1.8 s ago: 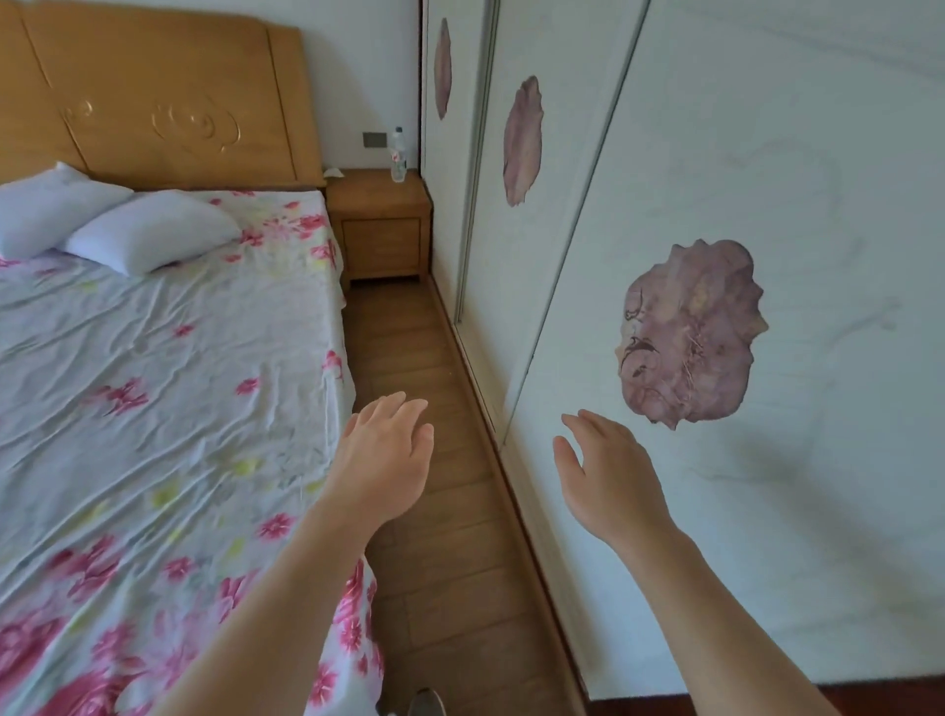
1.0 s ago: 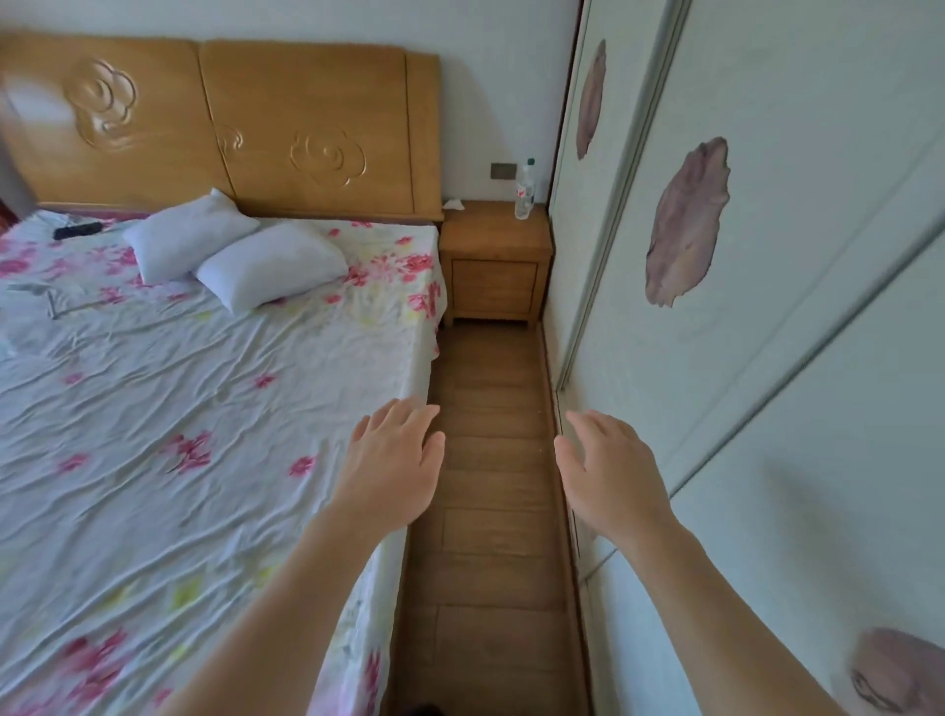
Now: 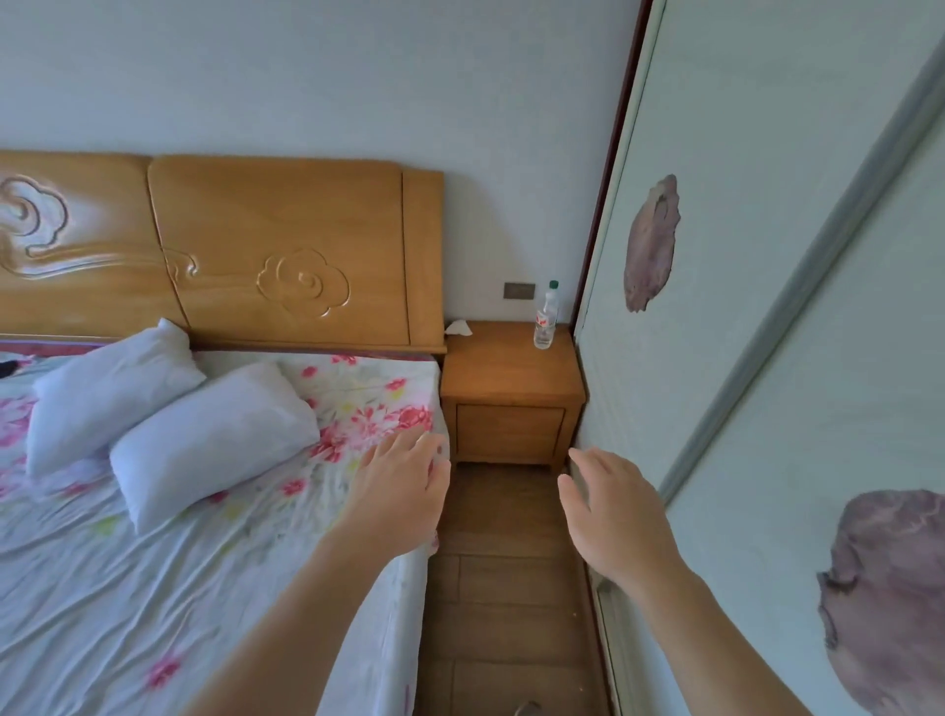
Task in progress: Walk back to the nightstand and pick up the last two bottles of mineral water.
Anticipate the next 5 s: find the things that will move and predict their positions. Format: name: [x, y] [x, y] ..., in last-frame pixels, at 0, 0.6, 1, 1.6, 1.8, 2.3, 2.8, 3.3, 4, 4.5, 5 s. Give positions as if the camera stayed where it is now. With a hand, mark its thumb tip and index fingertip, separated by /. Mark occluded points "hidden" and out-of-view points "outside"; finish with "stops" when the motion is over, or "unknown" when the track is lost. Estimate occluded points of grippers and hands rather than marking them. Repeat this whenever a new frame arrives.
white-capped water bottle with red label: [545, 326] [545, 326] [545, 326] [545, 326] [545, 326] [545, 326] [540, 326] [518, 318] [480, 256] [437, 235] [345, 252]
green-capped water bottle: [551, 301] [551, 301] [551, 301] [551, 301] [551, 301] [551, 301] [549, 299] [545, 294] [518, 239] [482, 224] [395, 232]
left hand: [444, 452]/[445, 434] [458, 299]/[451, 290] [478, 253]/[476, 247] [532, 257]/[521, 246] [538, 275]/[528, 263] [551, 314]/[540, 301] [544, 320]/[537, 309] [525, 314]/[516, 301] [491, 251]/[479, 240] [454, 226]/[437, 221] [367, 244]/[344, 236]
right hand: [566, 471]/[571, 443] [540, 308]/[545, 299] [542, 264]/[551, 262] [563, 257]/[576, 254] [562, 269]/[573, 267] [557, 291]/[568, 288] [544, 302]/[555, 297] [534, 299]/[545, 290] [505, 248]/[516, 235] [474, 232]/[481, 222] [395, 244]/[393, 230]

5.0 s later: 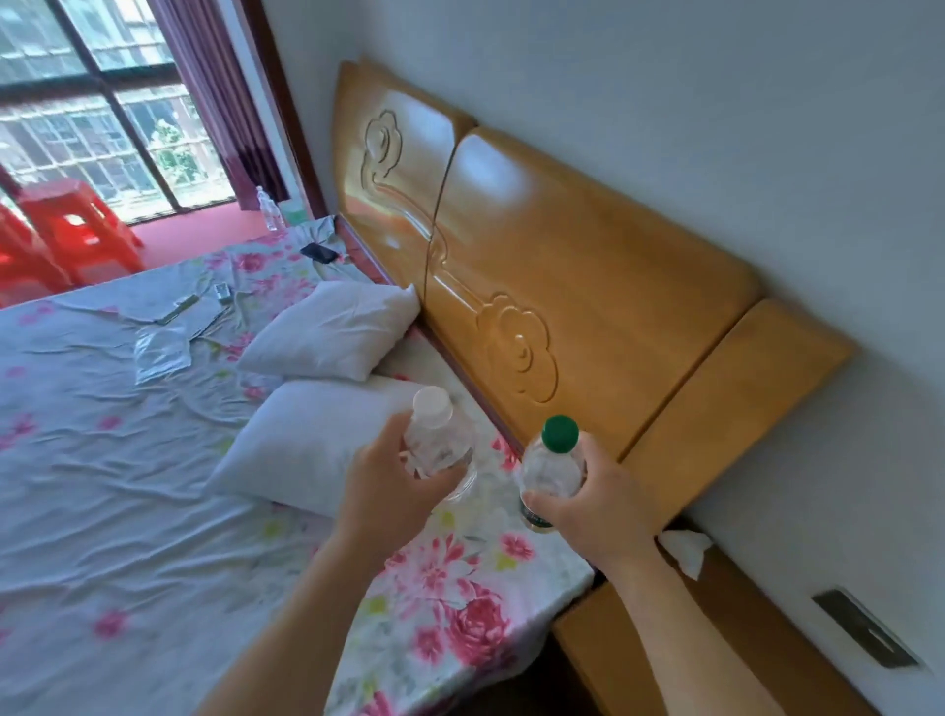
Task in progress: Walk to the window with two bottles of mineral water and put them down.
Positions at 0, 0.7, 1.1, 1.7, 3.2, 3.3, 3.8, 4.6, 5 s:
white-capped water bottle with red label: [439, 440] [8, 540] outside hidden hidden hidden hidden hidden hidden
green-capped water bottle: [551, 472] [164, 495] outside outside hidden hidden hidden hidden hidden
left hand: [464, 468]/[433, 429] [20, 554]/outside outside unknown
right hand: [526, 496]/[551, 464] [128, 532]/[151, 474] outside unknown

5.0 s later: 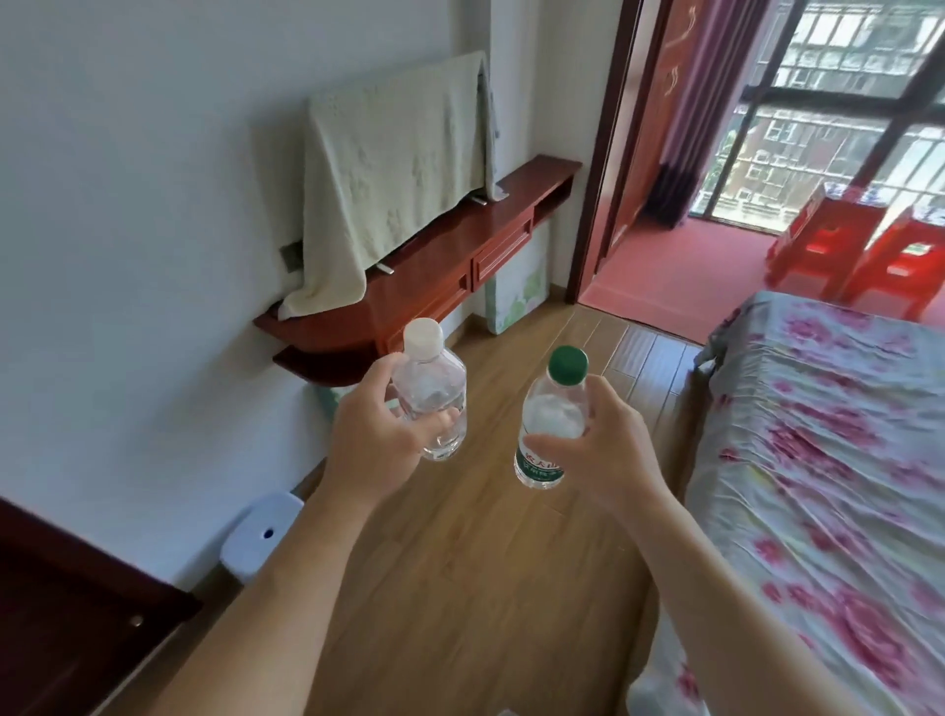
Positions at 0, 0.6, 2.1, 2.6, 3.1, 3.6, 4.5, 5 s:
white-capped water bottle with red label: [431, 390] [538, 252] [688, 116] [759, 106] [777, 90] [839, 86] outside outside
green-capped water bottle: [552, 418] [621, 282] [734, 136] [796, 120] [811, 99] [864, 98] outside outside
left hand: [454, 411]/[421, 360] [554, 266]/[540, 239] [694, 128]/[694, 106] [763, 114]/[765, 98] [782, 95]/[783, 84] [841, 91]/[846, 82] outside outside
right hand: [526, 442]/[559, 390] [598, 295]/[628, 268] [720, 142]/[742, 131] [781, 124]/[801, 116] [799, 104]/[817, 93] [851, 98]/[872, 96] outside outside

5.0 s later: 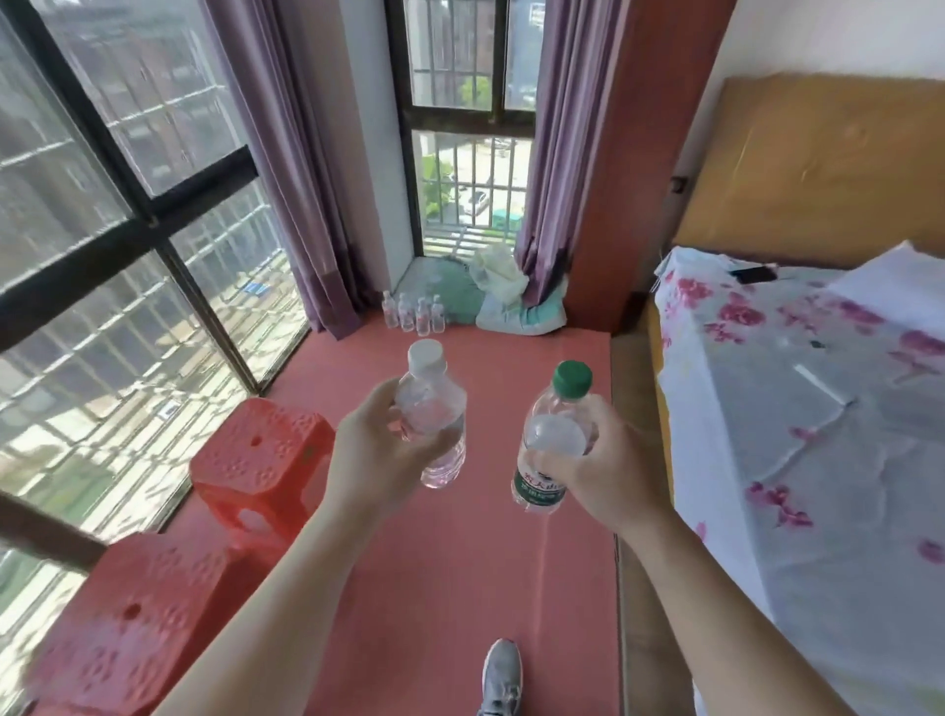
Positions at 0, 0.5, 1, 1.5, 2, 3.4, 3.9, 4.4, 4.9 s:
white-capped water bottle with red label: [433, 413] [431, 261] [428, 196] [457, 155] [443, 136] [457, 308] [456, 318] stops
green-capped water bottle: [555, 437] [517, 275] [495, 213] [504, 180] [483, 160] [477, 312] [474, 326] stops
left hand: [460, 433]/[426, 383] [452, 264]/[431, 233] [439, 190]/[426, 180] [469, 146]/[456, 138] [452, 124]/[439, 124] [463, 303]/[454, 299] [463, 314]/[453, 309] [464, 302]/[454, 292] [449, 252]/[442, 249]
right hand: [527, 457]/[553, 416] [496, 266]/[515, 243] [472, 196]/[489, 185] [491, 162]/[503, 155] [469, 143]/[478, 134] [469, 304]/[474, 298] [467, 319]/[473, 311] [465, 302]/[473, 292] [460, 253]/[462, 245]

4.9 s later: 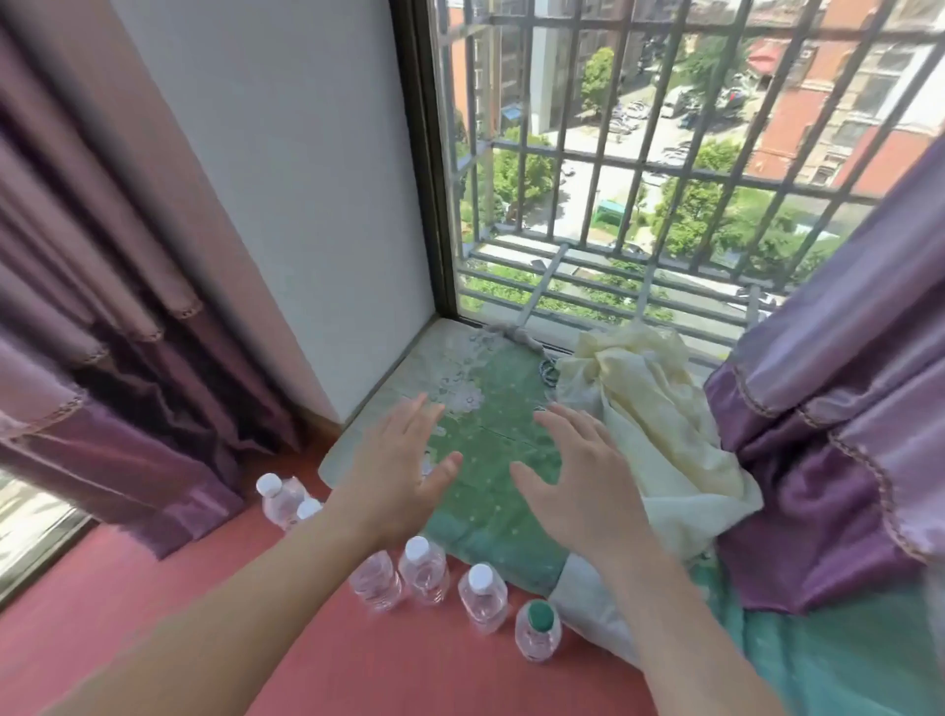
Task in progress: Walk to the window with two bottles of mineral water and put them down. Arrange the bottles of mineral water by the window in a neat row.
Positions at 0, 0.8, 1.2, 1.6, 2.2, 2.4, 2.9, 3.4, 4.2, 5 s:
white-capped water bottle with red label: [313, 514] [313, 514] [313, 514] [313, 514] [313, 514] [311, 536] [315, 521] [327, 504] stops
left hand: [458, 451]/[442, 400] [241, 400]/[272, 372] [259, 351]/[286, 326] [280, 423]/[298, 396] [274, 501]/[289, 476] [270, 505]/[279, 487] [265, 485]/[286, 482] [284, 483]/[296, 475] [286, 473]/[298, 460] [284, 469]/[296, 460]
right hand: [515, 458]/[533, 404] [287, 413]/[321, 368] [278, 394]/[311, 347] [298, 444]/[317, 397] [282, 506]/[295, 474] [286, 523]/[291, 513] [288, 504]/[298, 493] [304, 488]/[315, 475] [303, 487]/[318, 475] [300, 494]/[308, 478]

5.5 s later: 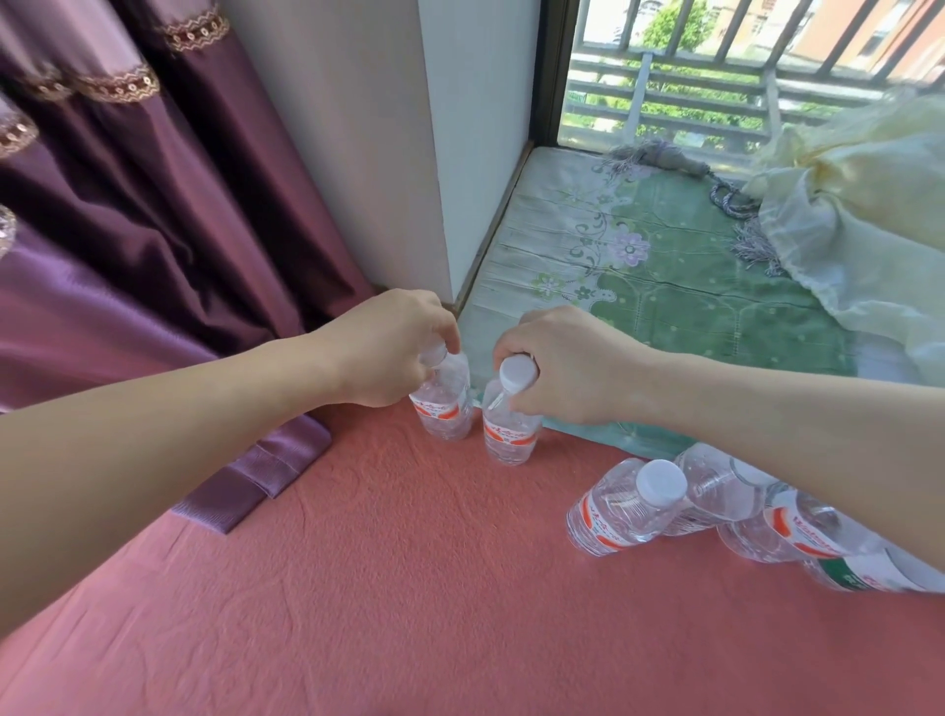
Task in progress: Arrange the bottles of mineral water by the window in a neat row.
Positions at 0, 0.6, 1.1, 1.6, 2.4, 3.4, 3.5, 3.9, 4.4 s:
white-capped water bottle with red label: [442, 394] [440, 390] [440, 387] [437, 388] [446, 365] stops
white-capped water bottle with red label: [512, 413] [496, 405] [496, 405] [493, 406] [502, 426] stops
left hand: [429, 362]/[459, 351] [431, 363]/[461, 343] [433, 359]/[464, 342] [428, 368]/[459, 339] [450, 381]/[467, 306] [646, 424]/[664, 348] [670, 452]/[687, 390] [678, 514]/[698, 480] [642, 483]/[664, 464]
right hand: [513, 396]/[500, 375] [501, 381]/[489, 366] [497, 386]/[482, 362] [492, 387]/[488, 364] [472, 400]/[480, 339] [690, 420]/[679, 373] [708, 439]/[692, 392] [751, 480]/[725, 449] [741, 474]/[727, 455]

